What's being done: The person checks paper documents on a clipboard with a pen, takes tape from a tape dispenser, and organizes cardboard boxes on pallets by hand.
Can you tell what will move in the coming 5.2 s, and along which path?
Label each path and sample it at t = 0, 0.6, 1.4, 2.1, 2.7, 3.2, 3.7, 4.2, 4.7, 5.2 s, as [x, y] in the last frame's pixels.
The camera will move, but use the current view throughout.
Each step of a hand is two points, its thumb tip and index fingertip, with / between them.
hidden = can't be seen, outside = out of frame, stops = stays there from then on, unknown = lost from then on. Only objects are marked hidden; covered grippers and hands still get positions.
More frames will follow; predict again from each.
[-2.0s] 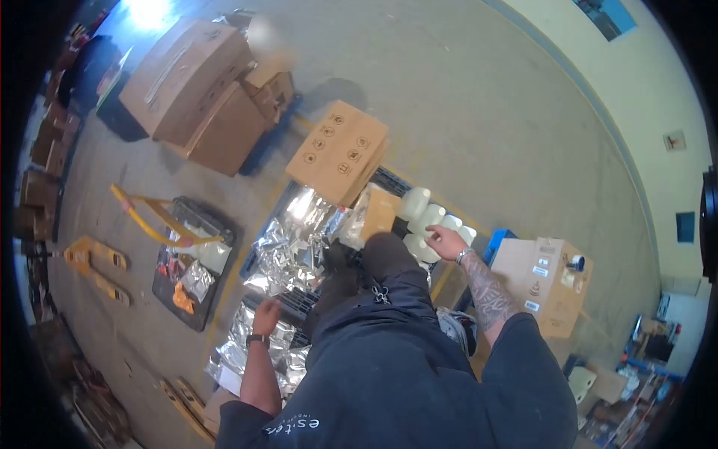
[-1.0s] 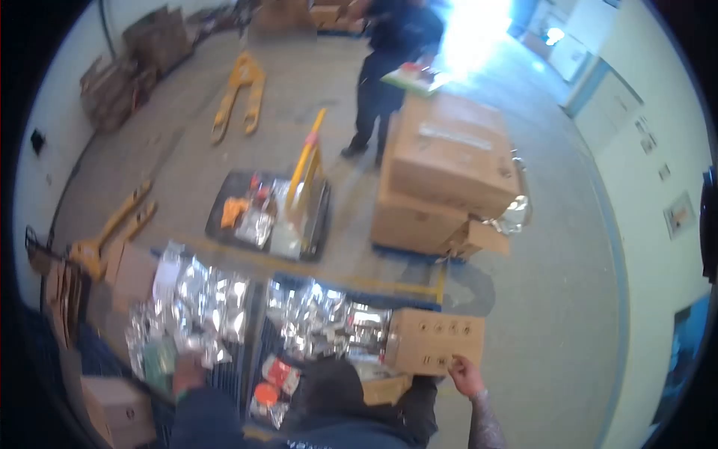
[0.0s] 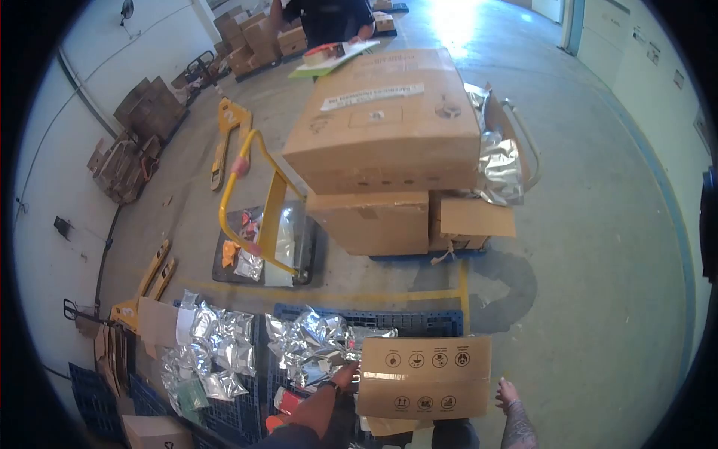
small cardboard box with handling symbols: [425, 377] [434, 379] outside [199, 430] [133, 447] [113, 438] outside outside outside outside
right hand: [499, 380]/[502, 384] [509, 381]/[499, 384] [573, 413]/[558, 415] [184, 359]/[208, 372] [109, 365]/[124, 379] [98, 378]/[107, 396] [125, 422]/[134, 434] [162, 433]/[168, 441] [175, 439]/[181, 444] [160, 440]/[168, 439]

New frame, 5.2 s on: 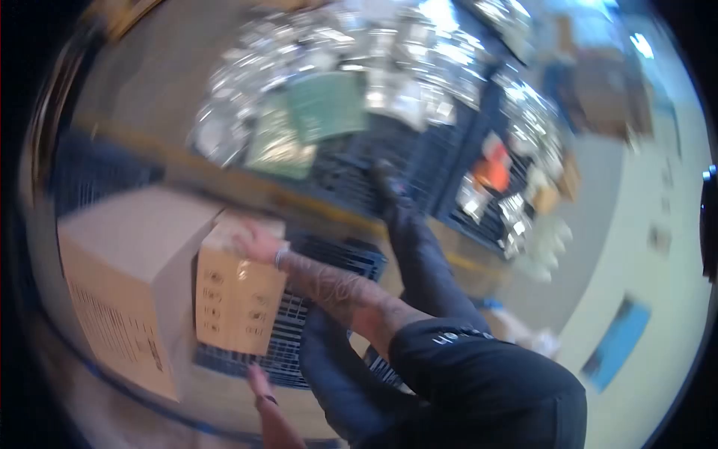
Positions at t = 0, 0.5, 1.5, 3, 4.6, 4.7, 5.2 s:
small cardboard box with handling symbols: [240, 286] [259, 278] stops
small cardboard box with handling symbols: [568, 176] [568, 176] [568, 176] [598, 162] [210, 335] [220, 337] [220, 337]
left hand: [252, 362]/[258, 362] [348, 315]/[344, 315] [595, 129]/[586, 125] [623, 132]/[612, 133] [250, 401]/[254, 391] [322, 438]/[342, 413] [474, 407]/[475, 395]
right hand: [239, 238]/[247, 226] [558, 167]/[548, 169] [578, 248]/[568, 255] [615, 183]/[607, 180] [313, 231]/[308, 231] [319, 211]/[303, 213] outside

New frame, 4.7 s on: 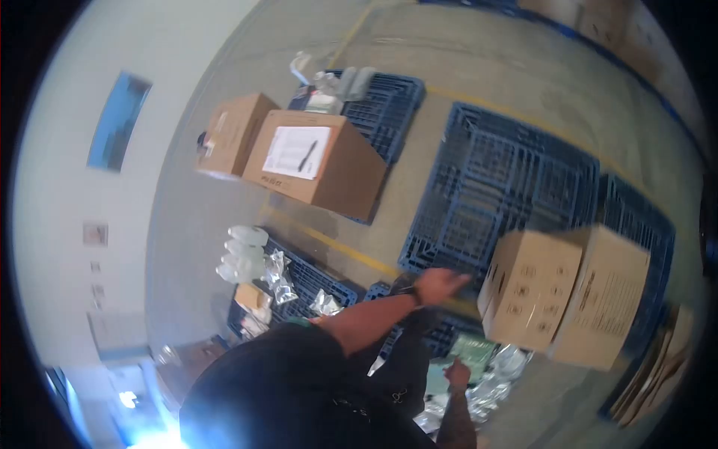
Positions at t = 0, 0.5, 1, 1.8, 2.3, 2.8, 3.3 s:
clipboard with paper documents: [296, 152] [296, 152] [296, 152] [308, 158] [313, 163] [335, 166] [551, 317]
blue tape dispenser with tape roll: [205, 143] [205, 143] [205, 143] [205, 143] [208, 140] [268, 128] [510, 131]
left hand: [467, 280]/[449, 287] [318, 201]/[320, 209] [330, 198]/[331, 206] [212, 140]/[210, 146] [214, 140]/[213, 142] [228, 104]/[228, 99] [503, 115]/[512, 102]
right hand: [446, 368]/[453, 365] [402, 170]/[414, 168] [304, 157]/[304, 158] [331, 160]/[344, 159] [329, 172]/[337, 174] [349, 205]/[347, 209] [504, 335]/[501, 336]

